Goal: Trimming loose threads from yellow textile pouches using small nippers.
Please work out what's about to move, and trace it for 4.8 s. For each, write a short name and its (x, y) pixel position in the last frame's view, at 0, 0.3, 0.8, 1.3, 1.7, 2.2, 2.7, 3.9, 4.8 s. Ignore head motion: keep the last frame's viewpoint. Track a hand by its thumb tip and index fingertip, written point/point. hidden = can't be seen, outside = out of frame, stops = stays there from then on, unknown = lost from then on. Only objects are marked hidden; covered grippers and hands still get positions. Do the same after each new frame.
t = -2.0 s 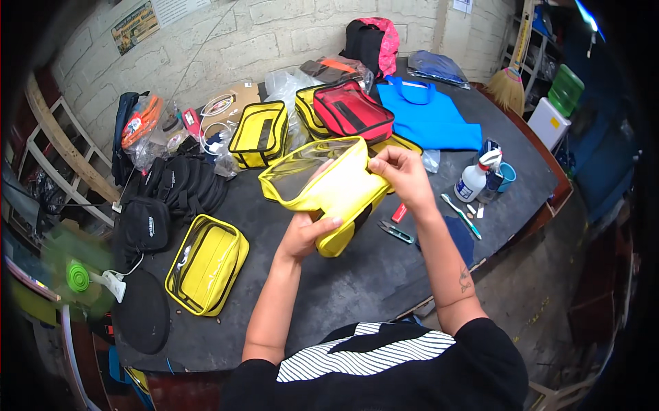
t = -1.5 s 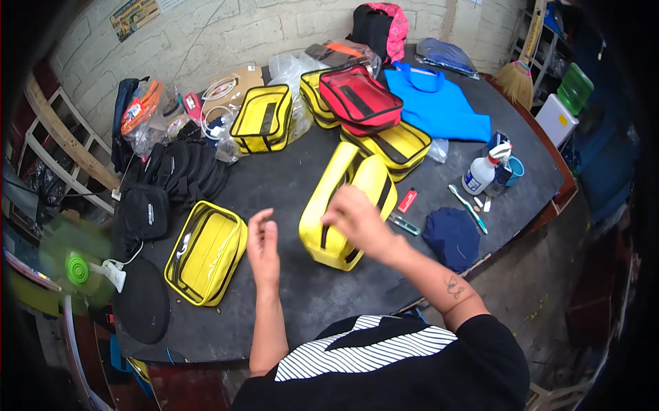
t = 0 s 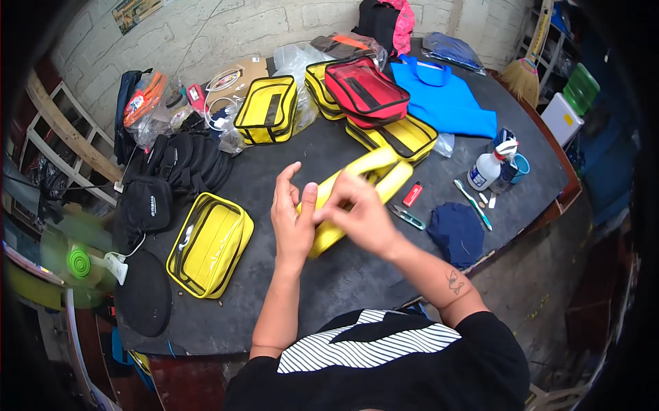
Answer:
yellow pouch with yellow piping: (355, 195) (336, 212) (314, 187) (322, 183) (321, 176) (325, 175) (328, 174) (328, 174) (309, 176)
left hand: (314, 186)/(297, 168) (302, 219)/(299, 201) (339, 201)/(337, 193) (242, 213)/(230, 195) (275, 198)/(255, 169) (269, 179)/(271, 161) (291, 186)/(277, 161) (286, 197)/(277, 177) (246, 192)/(274, 185)
right hand: (317, 216)/(330, 212) (359, 156)/(372, 160) (409, 168)/(383, 178) (412, 163)/(384, 155) (387, 138)/(367, 145) (368, 144)/(364, 130) (363, 162)/(363, 139) (411, 157)/(384, 159) (432, 147)/(386, 134)

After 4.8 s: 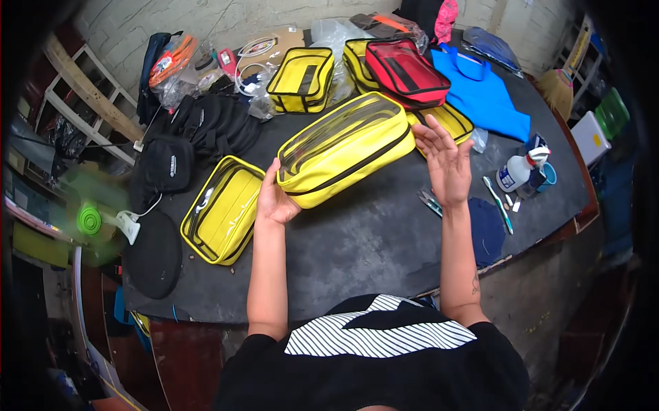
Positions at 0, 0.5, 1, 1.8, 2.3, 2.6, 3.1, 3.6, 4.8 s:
yellow pouch with yellow piping: (343, 149) (327, 138) (332, 145) (343, 156) stops
small green thread nippers: (430, 203) (430, 203) (430, 203) (393, 208) (360, 210) (357, 210) (356, 207) (359, 207) (390, 192)
left hand: (276, 157)/(305, 154) (280, 159)/(292, 150) (299, 167)/(296, 160) (336, 207)/(340, 202) (333, 199)/(334, 199) (332, 199)/(334, 198) (330, 200)/(332, 199) (330, 206)/(332, 198) (363, 208)/(355, 190)
right hand: (473, 139)/(428, 118) (354, 184)/(355, 175) (353, 199)/(354, 193) (388, 213)/(394, 200) (355, 214)/(361, 205) (355, 213)/(359, 205) (355, 211)/(359, 203) (359, 210)/(362, 202) (386, 197)/(395, 191)

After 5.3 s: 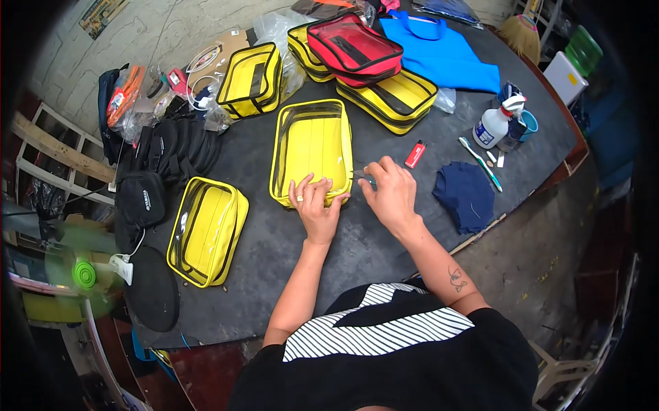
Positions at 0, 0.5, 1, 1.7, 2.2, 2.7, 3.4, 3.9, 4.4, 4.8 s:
yellow pouch with yellow piping: (312, 151) (312, 150) (311, 150) (309, 157) (177, 201) (178, 225) stops
yellow pouch with black trim: (391, 100) (391, 100) (391, 100) (391, 100) (391, 100) (391, 100) (393, 90) (357, 218) (358, 220) (347, 174)
small green thread nippers: (364, 175) (369, 182) (368, 189) (405, 201) (404, 203) (410, 188) (430, 176) (440, 177) (404, 194) (427, 165)
left hand: (344, 194)/(331, 184) (348, 191)/(333, 181) (337, 190)/(326, 177) (297, 186)/(277, 181) (158, 254)/(145, 249) (146, 236)/(130, 233) (396, 109)/(396, 97) (293, 243)/(298, 239) (322, 219)/(314, 207) (301, 196)/(297, 182)
right hand: (365, 183)/(371, 176) (366, 186)/(373, 177) (369, 192)/(378, 184) (408, 208)/(411, 197) (408, 210)/(410, 200) (408, 192)/(415, 182) (426, 180)/(426, 180) (433, 173)/(429, 179) (383, 205)/(403, 194) (396, 177)/(407, 161)

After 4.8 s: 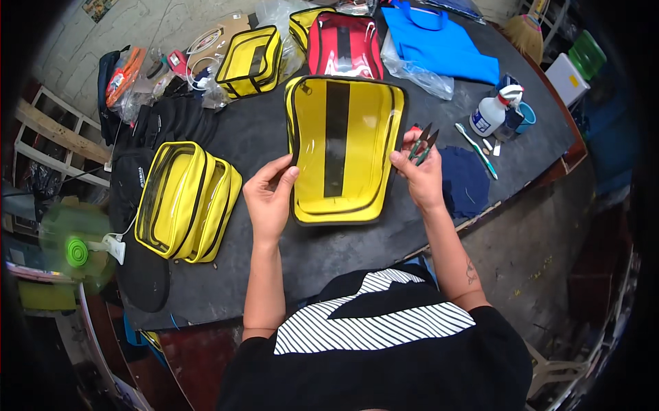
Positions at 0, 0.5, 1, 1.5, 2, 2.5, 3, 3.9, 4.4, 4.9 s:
yellow pouch with black trim: (342, 149) (339, 149) (323, 154) (355, 158) (375, 149) (359, 97) (350, 104) (361, 134) (361, 147) (358, 152)
small green thread nippers: (422, 144) (421, 142) (417, 123) (340, 100) (401, 152) (405, 142) (390, 133) (364, 150) (358, 156) (350, 149)
left hand: (295, 169)/(291, 155) (288, 151)/(286, 138) (304, 138)/(302, 124) (286, 138)/(281, 110) (305, 146)/(297, 128) (308, 154)/(306, 135) (317, 157)/(301, 129) (297, 140)/(300, 140) (306, 146)/(305, 139) (296, 156)/(296, 152)
right hand: (391, 154)/(403, 139) (388, 150)/(404, 127) (394, 127)/(399, 124) (348, 111)/(336, 99) (387, 144)/(396, 139) (392, 137)/(395, 120) (380, 130)/(383, 118) (371, 151)/(370, 140) (359, 164)/(364, 147) (345, 162)/(356, 144)

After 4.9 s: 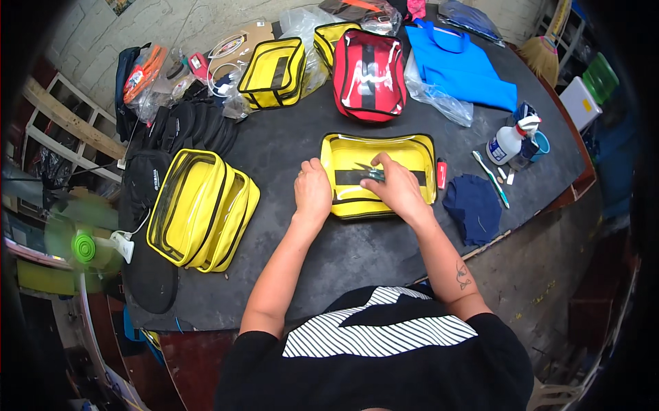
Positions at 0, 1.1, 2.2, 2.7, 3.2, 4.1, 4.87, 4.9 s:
small green thread nippers: (371, 173) (363, 164) (344, 180) (344, 177) (342, 178) (348, 192) (363, 178) (367, 171)
left hand: (316, 174)/(316, 170) (315, 178)/(318, 171) (316, 176)/(318, 175) (320, 178)/(320, 178) (320, 176)/(320, 181) (321, 180)/(325, 186) (332, 200)/(326, 179) (332, 196)/(326, 175)
right hand: (365, 185)/(377, 167) (357, 171)/(365, 160) (350, 183)/(351, 174) (351, 184)/(354, 175) (348, 184)/(352, 175) (355, 199)/(355, 187) (363, 188)/(364, 178) (365, 184)/(368, 172)

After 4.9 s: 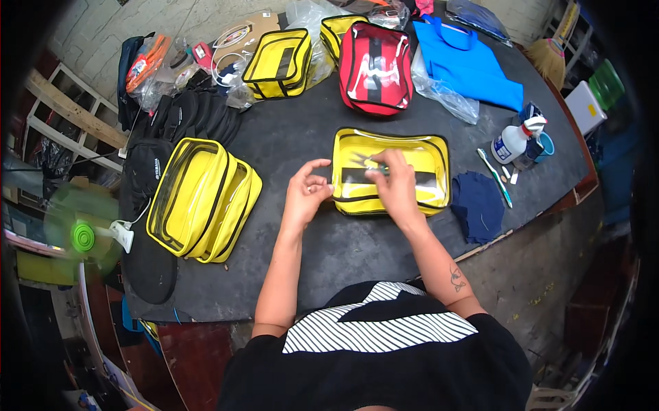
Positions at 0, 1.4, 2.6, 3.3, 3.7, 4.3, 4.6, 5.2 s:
yellow pouch with black trim: (390, 172) (391, 166) (398, 163) stops
small green thread nippers: (371, 164) (358, 170) (353, 169) (360, 169) (358, 169) (359, 170) (358, 171) (384, 145)
left hand: (334, 189)/(329, 168) (327, 168)/(328, 172) (334, 167)/(333, 164) (338, 169)/(338, 169) (336, 169)/(336, 168) (337, 169)/(337, 169) (339, 170)/(340, 169) (311, 160)/(305, 144)
right hand: (368, 177)/(372, 165) (361, 177)/(365, 163) (361, 174)/(364, 168) (367, 174)/(369, 166) (363, 175)/(366, 170) (364, 174)/(366, 167) (365, 176)/(366, 167) (379, 152)/(386, 144)

